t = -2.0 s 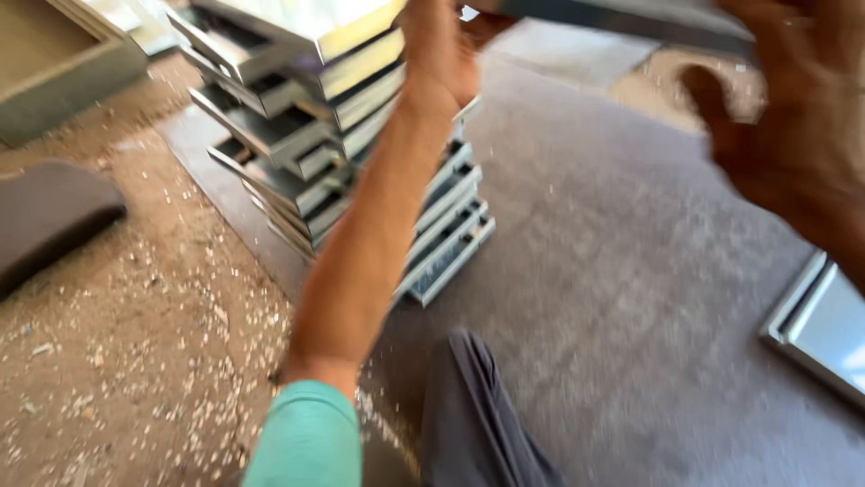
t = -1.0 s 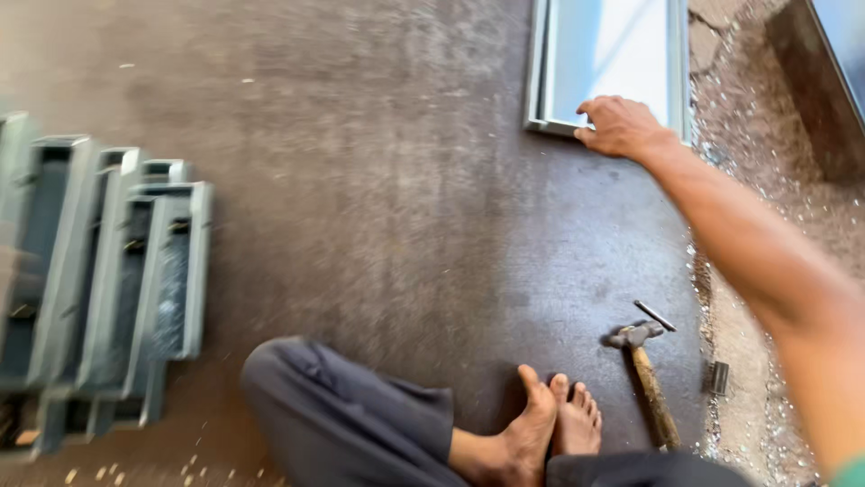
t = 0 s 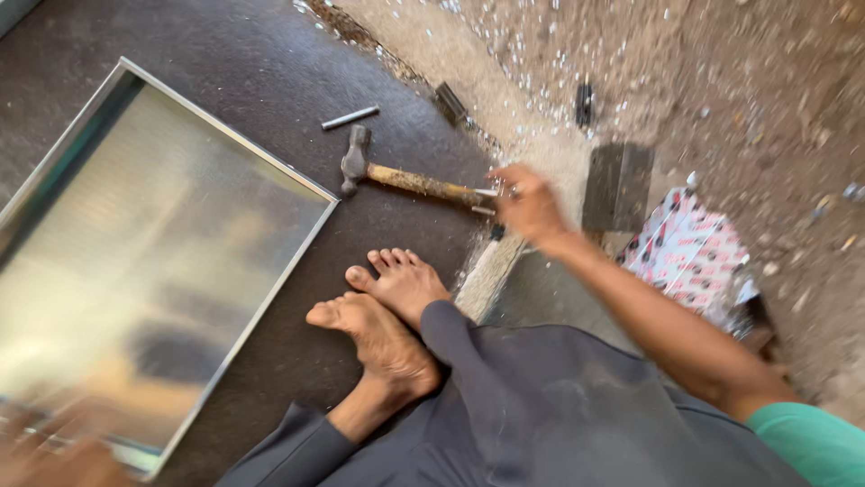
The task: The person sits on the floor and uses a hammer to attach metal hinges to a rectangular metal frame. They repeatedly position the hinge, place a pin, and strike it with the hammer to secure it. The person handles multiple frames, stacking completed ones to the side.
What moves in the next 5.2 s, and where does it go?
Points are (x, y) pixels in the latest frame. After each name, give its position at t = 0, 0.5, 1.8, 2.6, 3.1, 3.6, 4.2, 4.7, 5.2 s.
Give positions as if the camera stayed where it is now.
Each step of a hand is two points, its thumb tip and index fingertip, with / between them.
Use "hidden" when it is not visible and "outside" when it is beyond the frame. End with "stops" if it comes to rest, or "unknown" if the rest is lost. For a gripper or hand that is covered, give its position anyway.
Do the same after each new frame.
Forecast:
shiny rectangular metal frame: (142, 271) (193, 259) (84, 348) stops
black hinge with sliding pin: (584, 104) (594, 94) (169, 306) (209, 287) (226, 268) (228, 235) (222, 241) stops
left hand: (354, 269)/(342, 259) (311, 282)/(293, 268) (280, 295)/(230, 263) (221, 311)/(203, 295) (231, 280)/(219, 276) (232, 247)/(227, 241) (233, 253)/(215, 247) (235, 246)/(224, 255) (239, 253)/(222, 251)
right hand: (504, 203)/(494, 182) (586, 90)/(586, 92) (410, 125)/(411, 93) (340, 78)/(356, 82) (277, 232)/(277, 229) (267, 200)/(263, 196) (242, 198)/(239, 192) (252, 200)/(251, 190) (243, 214)/(242, 205)

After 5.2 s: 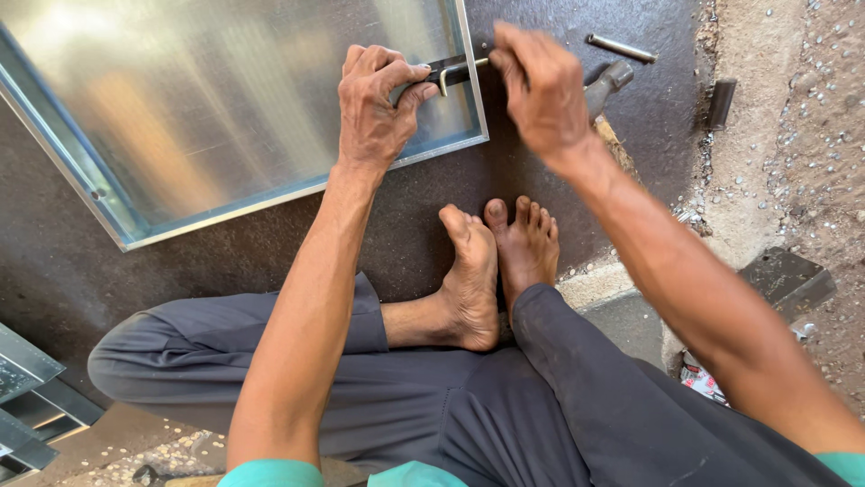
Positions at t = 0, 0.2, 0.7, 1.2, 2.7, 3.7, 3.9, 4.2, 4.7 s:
wooden-handled ball-peen hammer: (611, 138) (611, 138) (611, 138) (576, 151) (597, 194) (641, 204) (619, 227) (641, 226) (597, 149)
black hinge with sliding pin: (446, 73) (447, 73) (460, 66) (461, 68) (469, 66) stops
thin steel punch rod: (622, 49) (622, 49) (622, 49) (622, 49) (459, 19) (546, 116) (601, 99) (691, 72) (691, 72)
short thick steel punch: (722, 103) (722, 103) (722, 103) (722, 103) (722, 103) (722, 103) (722, 103) (635, 32) (466, 35)
left hand: (438, 89)/(426, 74) (438, 87)/(426, 70) (448, 81)/(437, 66) (450, 72)/(435, 66) (459, 29)/(462, 19) (558, 73)/(570, 60) (684, 74)/(733, 84) (611, 68)/(640, 32) (458, 46)/(475, 14)
right hand: (486, 57)/(492, 45) (464, 91)/(480, 89) (520, 116)/(537, 89) (588, 212)/(583, 217) (608, 237)/(607, 267) (633, 260)/(628, 287) (611, 275)/(609, 297) (632, 278)/(627, 301) (619, 221)/(606, 234)

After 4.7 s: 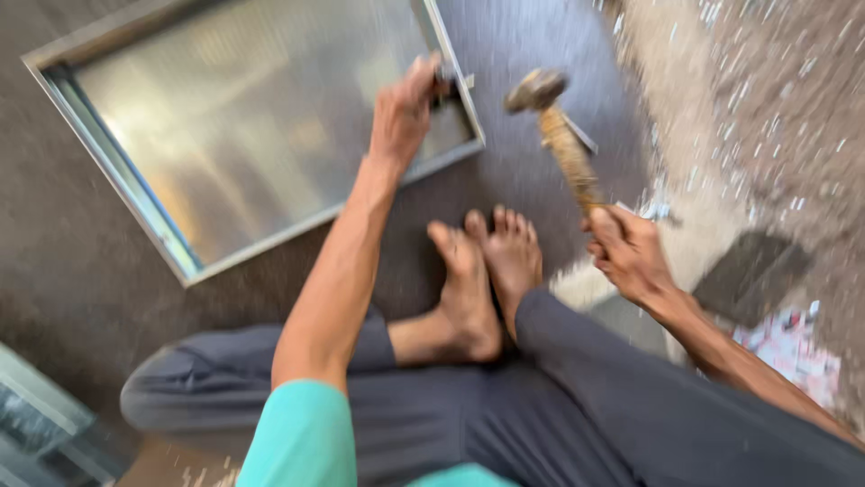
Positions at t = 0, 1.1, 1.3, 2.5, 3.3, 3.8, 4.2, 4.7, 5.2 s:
shiny rectangular metal frame: (257, 115) (257, 115) (257, 115) (231, 147) (262, 138) (262, 144) (263, 133) (244, 120) (244, 120)
wooden-handled ball-peen hammer: (568, 152) (607, 224) (606, 272) (606, 272) (524, 143) (529, 138) (510, 144) (514, 140) (538, 119)
black hinge with sliding pin: (446, 88) (446, 88) (466, 97) hidden (440, 66) stops
short thick steel punch: (442, 76) (508, 133) (546, 173) stops
left hand: (435, 87)/(447, 59) (468, 126)/(459, 95) (460, 103)/(457, 91) (411, 148)/(379, 148) (421, 163)/(405, 160) (421, 167)/(404, 164) (423, 152)/(408, 144) (416, 52)/(404, 38) (416, 63)/(404, 48)
right hand: (598, 218)/(588, 233) (621, 281)/(629, 284) (642, 214)/(639, 223) (461, 145)/(481, 94) (551, 208)/(551, 214) (548, 205)/(552, 230) (541, 202)/(550, 229) (546, 205)/(553, 233) (564, 195)/(566, 222)

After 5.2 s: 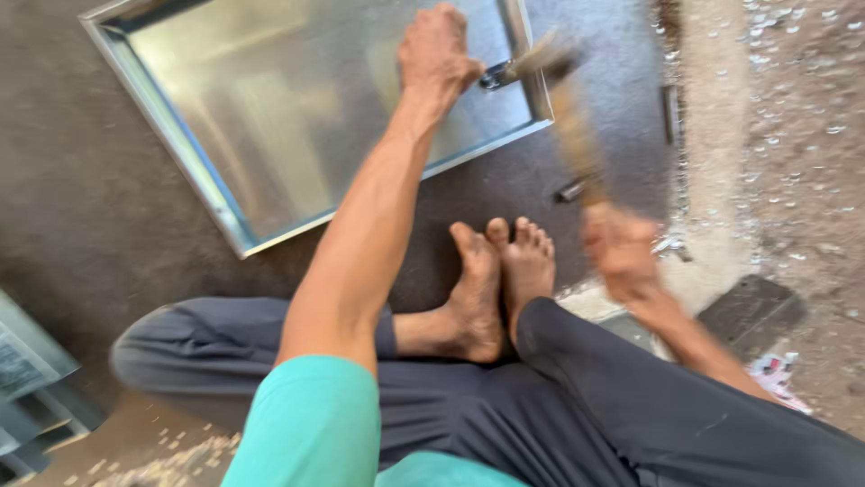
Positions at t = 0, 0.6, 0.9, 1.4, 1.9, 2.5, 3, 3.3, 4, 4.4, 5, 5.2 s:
shiny rectangular metal frame: (318, 95) (318, 95) (318, 95) (286, 6) (257, 134) (270, 158) stops
wooden-handled ball-peen hammer: (574, 135) (620, 134) (595, 115) (602, 142) (609, 166) stops
silver hinge with sliding pin: hidden hidden hidden hidden (628, 286) (583, 281) (548, 276) (554, 262) (532, 266) (521, 236) (387, 188) (394, 118)
left hand: (466, 66)/(457, 50) (493, 55)/(456, 40) (438, 162)/(412, 136) (135, 184)/(119, 176) (403, 249)/(390, 247) (579, 291)/(581, 266) (542, 288)/(548, 266) (544, 286)/(548, 268) (532, 271)/(533, 260) (499, 245)/(498, 229) (359, 201)/(366, 188) (378, 129)/(377, 119)
right hand: (593, 209)/(589, 235) (632, 193)/(645, 216) (626, 173)/(645, 153) (514, 194)/(540, 140) (617, 288)/(644, 271) (594, 290)/(603, 278) (551, 290)/(557, 268) (554, 289)/(563, 268) (554, 271)/(555, 260) (546, 266)/(548, 242) (650, 175)/(646, 175) (651, 183)/(655, 182)

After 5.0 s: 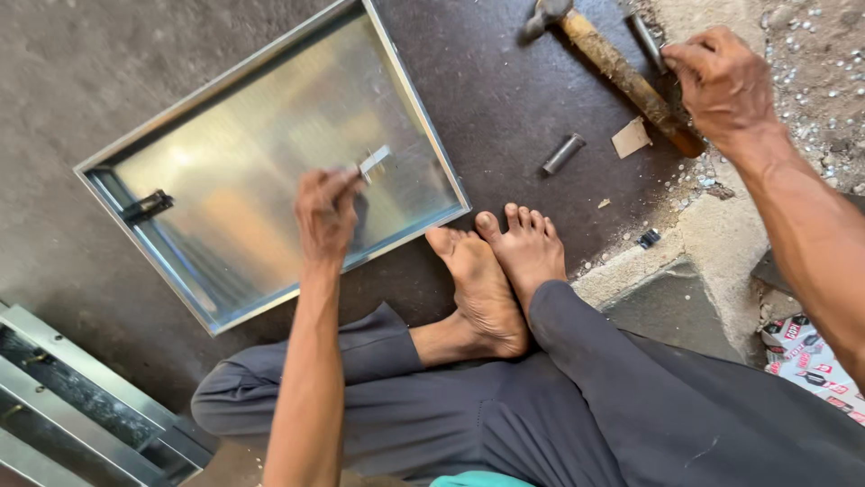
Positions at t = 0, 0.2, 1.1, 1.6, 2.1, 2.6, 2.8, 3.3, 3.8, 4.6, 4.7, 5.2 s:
wooden-handled ball-peen hammer: (615, 70) (615, 70) (615, 70) (615, 70) (615, 70) (615, 70) (615, 70) (615, 70) (615, 70) (476, 36) (487, 37) (751, 6)
silver hinge with sliding pin: (370, 162) (357, 91) (372, 39) (377, 41) (373, 44) (370, 47) (370, 42) (386, 25) (387, 29) (388, 21) (387, 31) (385, 11)
left hand: (348, 182)/(349, 168) (344, 107)/(340, 97) (364, 60)/(348, 39) (367, 60)/(352, 38) (368, 59)/(353, 43) (370, 62)/(354, 45) (367, 58)/(349, 41) (381, 45)/(364, 32) (379, 48)/(361, 34) (375, 46)/(363, 44) (372, 44)/(358, 45) (390, 27)/(388, 5)
right hand: (671, 60)/(668, 61) (672, 70)/(678, 66) (416, 8)/(424, 9) (421, 17)/(427, 19) (425, 0)/(432, 2) (413, 4)/(411, 3) (389, 54)/(411, 49) (420, 45)/(432, 36) (611, 110)/(648, 90) (504, 79)/(533, 97) (504, 83)/(526, 98) (728, 94)/(706, 125)

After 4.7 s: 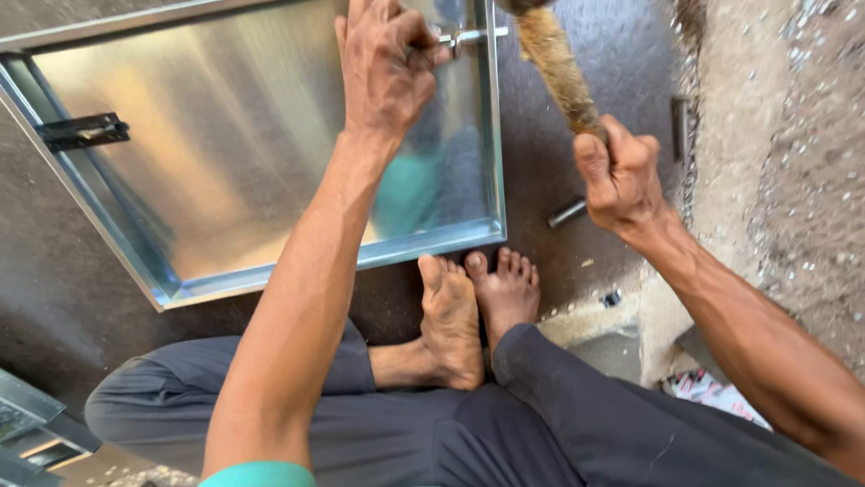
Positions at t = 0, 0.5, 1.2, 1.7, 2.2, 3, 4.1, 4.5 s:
wooden-handled ball-peen hammer: (557, 74) (850, 127) (788, 158) (639, 124) (639, 82) (611, 159) (571, 123) (631, 242)
silver hinge with sliding pin: (459, 38) (486, 27) (486, 27) (486, 27) (486, 27) (486, 27) (486, 27) (510, 30)
thin steel punch rod: (680, 129) (680, 129) outside outside outside (749, 218) stops
short thick steel punch: (569, 212) (569, 212) (569, 212) (569, 212) (569, 212) outside outside (570, 178)
left hand: (437, 45)/(423, 43) (482, 44)/(494, 23) (567, 3)/outside outside outside (453, 3)/outside outside (485, 35)/(486, 16)
right hand: (577, 135)/(582, 149) (782, 209)/(740, 222) (736, 231)/(703, 252) (643, 196)/(629, 226) (637, 161)/(633, 185) (618, 224)/(612, 244) (591, 187)/(591, 199) (656, 250)/(652, 254)

